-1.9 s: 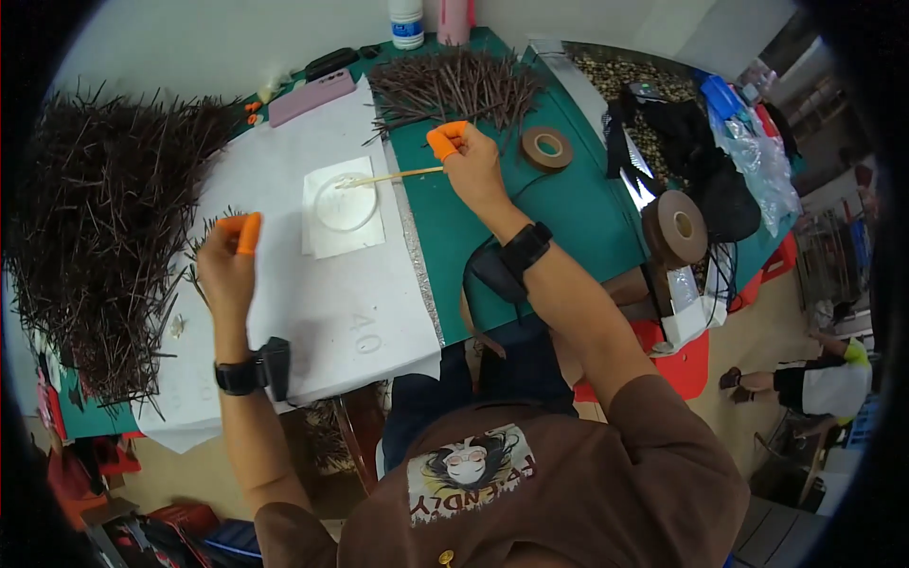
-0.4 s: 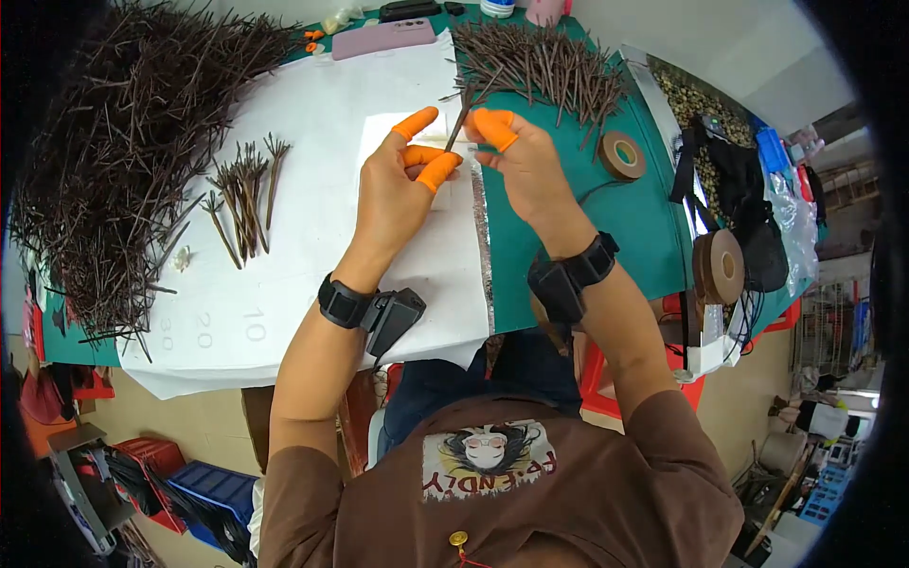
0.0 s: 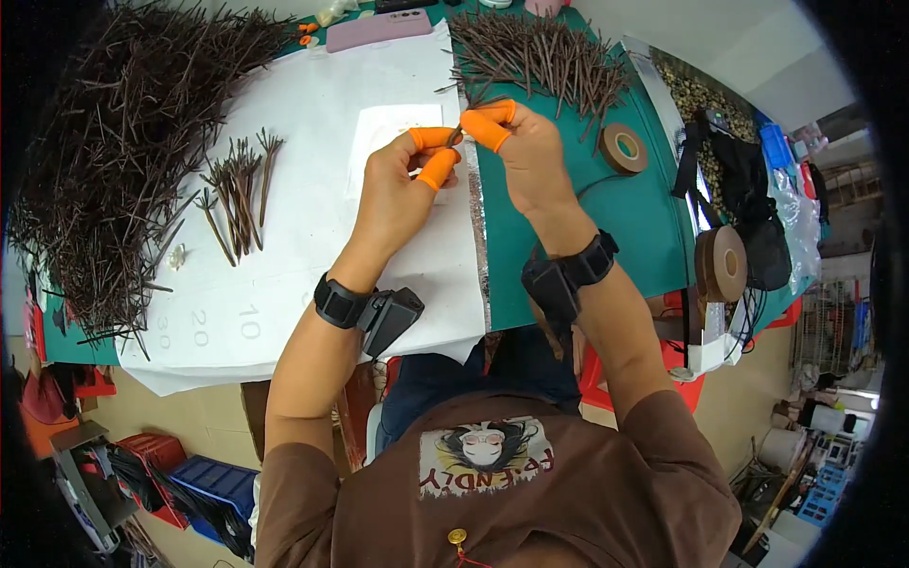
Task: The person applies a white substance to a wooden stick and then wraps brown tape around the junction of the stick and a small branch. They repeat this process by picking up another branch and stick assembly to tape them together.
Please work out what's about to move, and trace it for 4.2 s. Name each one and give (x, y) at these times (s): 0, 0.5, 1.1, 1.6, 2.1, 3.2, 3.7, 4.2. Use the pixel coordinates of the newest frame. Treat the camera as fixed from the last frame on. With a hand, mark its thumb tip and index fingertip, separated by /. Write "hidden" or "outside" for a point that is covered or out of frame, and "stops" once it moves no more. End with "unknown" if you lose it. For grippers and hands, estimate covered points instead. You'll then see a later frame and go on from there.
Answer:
brown twig with forked tip: (456, 135) (364, 85) (347, 95) (348, 96) (391, 109) hidden (401, 114) (401, 120)
thin wooden glue stick: (447, 132) (456, 130) (455, 124) (448, 141) (466, 111) (466, 109) (465, 113) (475, 109)
left hand: (450, 157)/(452, 136) (368, 115)/(375, 103) (350, 108)/(355, 101) (349, 109)/(354, 106) (385, 122)/(390, 118) unknown
right hand: (476, 119)/(470, 113) (509, 127)/(503, 115) (503, 130)/(492, 120) (496, 138)/(483, 129) (507, 120)/(499, 108) stops

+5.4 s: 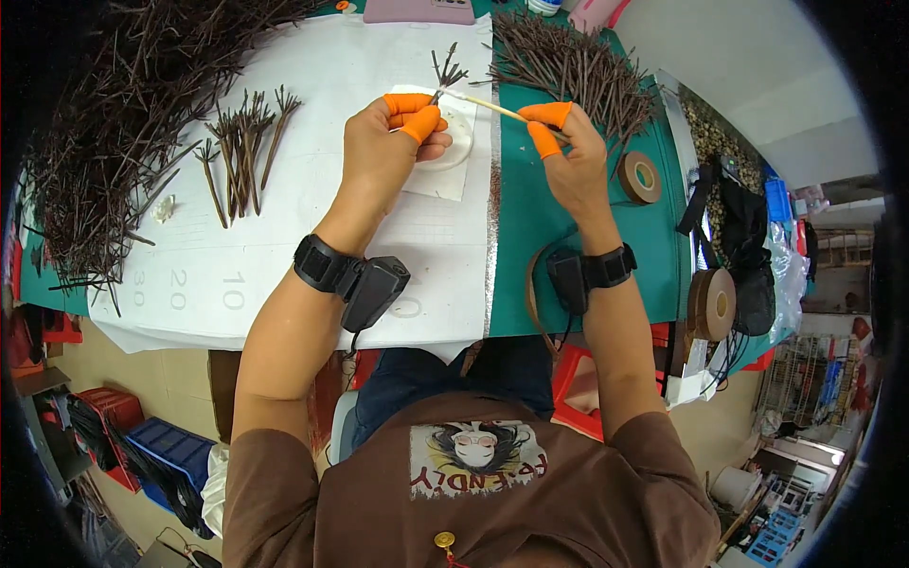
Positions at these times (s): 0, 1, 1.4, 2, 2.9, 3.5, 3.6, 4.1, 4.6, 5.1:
brown twig with forked tip: (435, 101) (391, 72) (388, 72) (400, 74) (428, 127) (476, 242) (473, 241) (428, 325) (334, 311) (462, 147)
thin wooden glue stick: (501, 109) (485, 126) (510, 134) stops
brown tape strip: (530, 288) (530, 288) (530, 288) (530, 288) (522, 308) (499, 269) (507, 271) (524, 274) (434, 346) (539, 265)
left hand: (431, 109)/(432, 106) (391, 84)/(395, 81) (385, 86)/(393, 81) (391, 87)/(401, 81) (415, 144)/(425, 134) (468, 262)/(481, 247) (461, 257)/(475, 243) (416, 342)/(434, 327) (329, 334)/(343, 312) (447, 171)/(453, 156)
right hand: (538, 127)/(532, 116) (529, 135)/(519, 119) (621, 106)/(552, 77) (623, 106)/(596, 86) (543, 281)/(536, 273) (520, 267)/(523, 257) (525, 276)/(530, 255) (591, 184)/(588, 169) (596, 165)/(602, 146) (476, 203)/(470, 181)

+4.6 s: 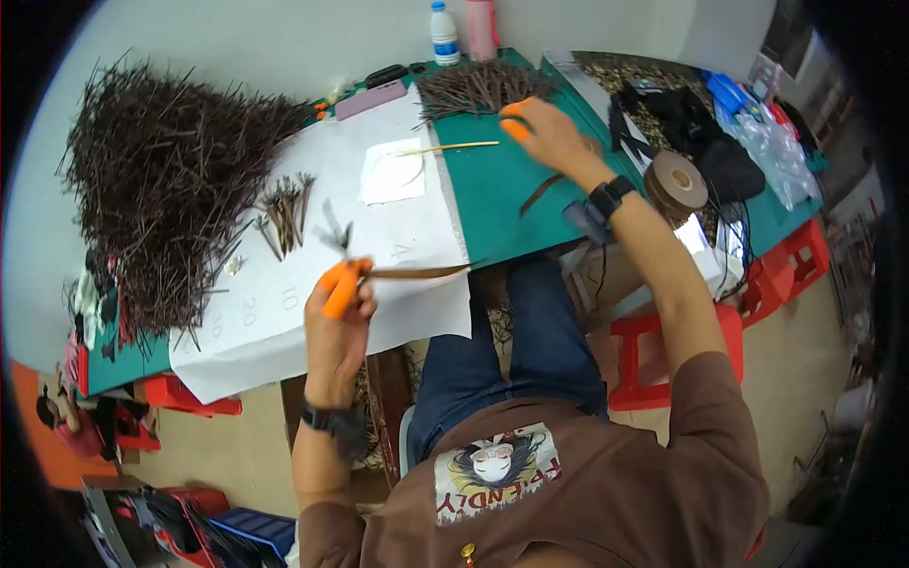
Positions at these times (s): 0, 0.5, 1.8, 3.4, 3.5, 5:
brown twig with forked tip: (345, 258) (398, 155) (374, 134) (417, 135) (425, 133) (426, 141)
brown tape strip: (419, 273) (474, 201) (444, 155) (544, 154) (547, 150) (437, 140)
small brown tape roll: (588, 146) (588, 146) (591, 166) (591, 123) stops
left hand: (344, 273)/(352, 261) (391, 168)/(395, 162) (374, 142)/(384, 138) (401, 154)/(408, 151) (416, 152)/(423, 148) (416, 148)/(419, 148)
right hand: (506, 135)/(505, 122) (419, 182)/(416, 176) (526, 143)/(514, 113) (426, 156)/(429, 162) (439, 155)/(442, 162) (445, 149)/(437, 141)

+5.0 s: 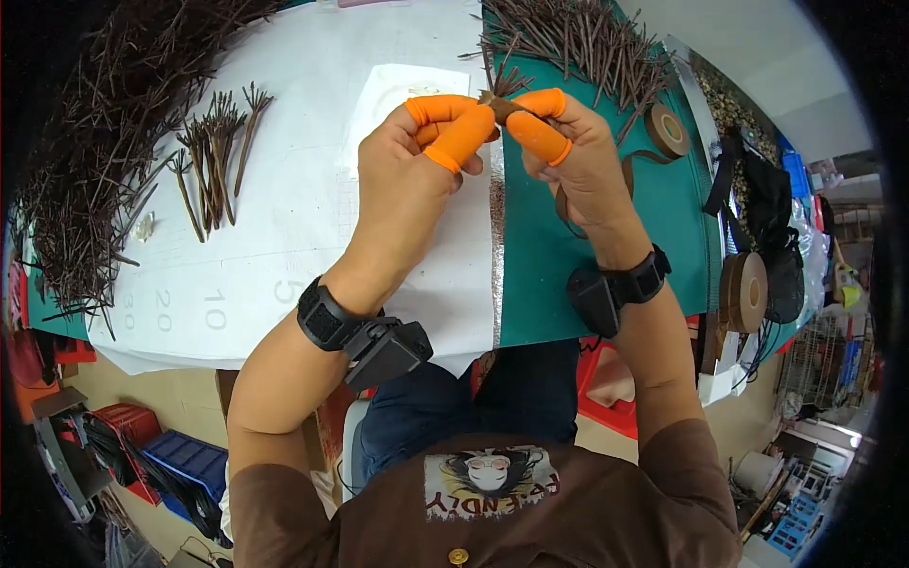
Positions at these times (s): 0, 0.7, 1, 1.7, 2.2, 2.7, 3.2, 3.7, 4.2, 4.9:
brown twig with forked tip: (493, 102) (489, 108) (490, 108) (514, 133) (502, 122) (491, 113) (496, 114) (505, 118) (490, 110) (498, 116)
brown tape strip: (514, 111) (500, 115) (523, 115) (566, 224) (565, 222) (561, 224) (558, 226) (561, 227) (553, 209) (570, 218)
left hand: (478, 118)/(478, 113) (476, 118)/(475, 116) (480, 122)/(476, 119) (486, 135)/(498, 140) (492, 142)/(487, 120) (482, 127)/(477, 117) (489, 124)/(488, 119) (496, 133)/(496, 135) (488, 130)/(478, 124) (488, 134)/(487, 131)

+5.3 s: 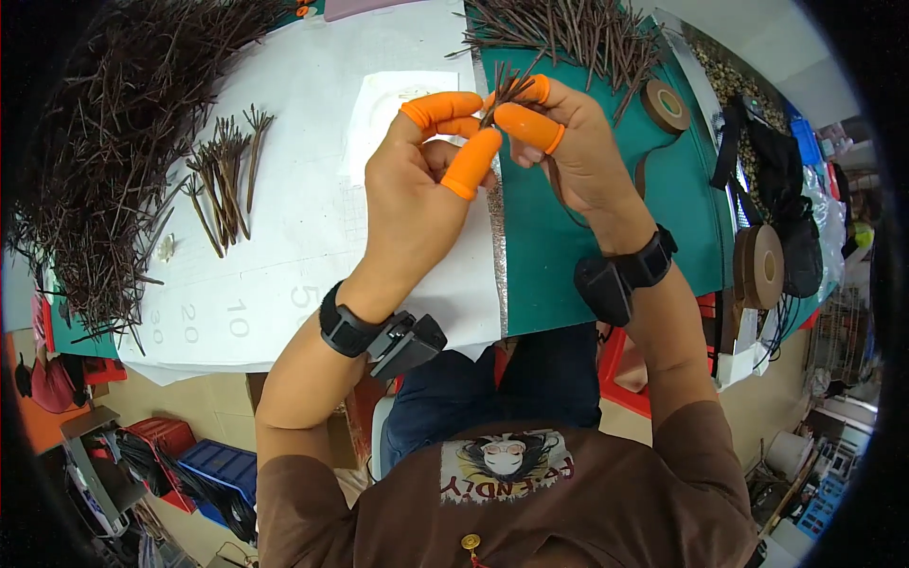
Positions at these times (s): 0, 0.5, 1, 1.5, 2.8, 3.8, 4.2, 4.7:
brown twig with forked tip: (490, 116) (453, 95) (420, 81) (445, 89) (482, 110) (473, 102) (484, 107) (476, 153)
brown tape strip: (557, 192) (479, 100) (510, 103) (530, 129) (541, 163) (623, 131) (624, 128) (612, 119)
left hand: (476, 125)/(474, 113) (449, 121)/(436, 102) (423, 107)/(412, 91) (441, 119)/(424, 99) (477, 137)/(487, 122) (456, 119)/(465, 109) (468, 123)/(479, 126) (468, 131)/(464, 121)
right hand: (508, 113)/(490, 97) (507, 117)/(489, 100) (621, 150)/(599, 116) (553, 88)/(541, 57) (499, 112)/(483, 85) (495, 106)/(486, 97) (498, 110)/(485, 93) (479, 153)/(478, 140)

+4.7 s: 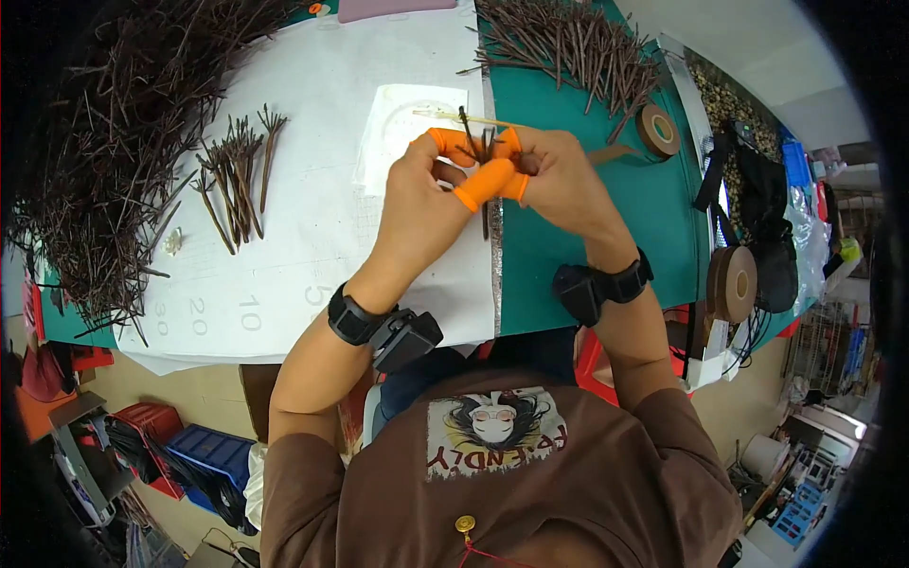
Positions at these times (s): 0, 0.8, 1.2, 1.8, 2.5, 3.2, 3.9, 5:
brown twig with forked tip: (483, 173) (484, 174) (479, 178) (473, 188) (480, 189) (470, 173) (467, 162) (479, 158)
brown tape strip: (608, 153) (623, 177) (509, 173) (513, 183) (488, 176) (502, 173) (512, 167) (494, 156)
left hand: (478, 153)/(474, 142) (465, 144)/(474, 151) (462, 148)/(457, 158) (460, 151)/(464, 159) (466, 158)/(460, 168) (463, 147)/(456, 154) (461, 142)/(453, 154) (469, 145)/(466, 152)
right hand: (486, 174)/(485, 161) (492, 163)/(484, 170) (499, 144)/(493, 153) (504, 152)/(500, 157) (488, 179)/(483, 170) (488, 181)/(486, 169) (483, 172)/(479, 163) (486, 162)/(480, 150)

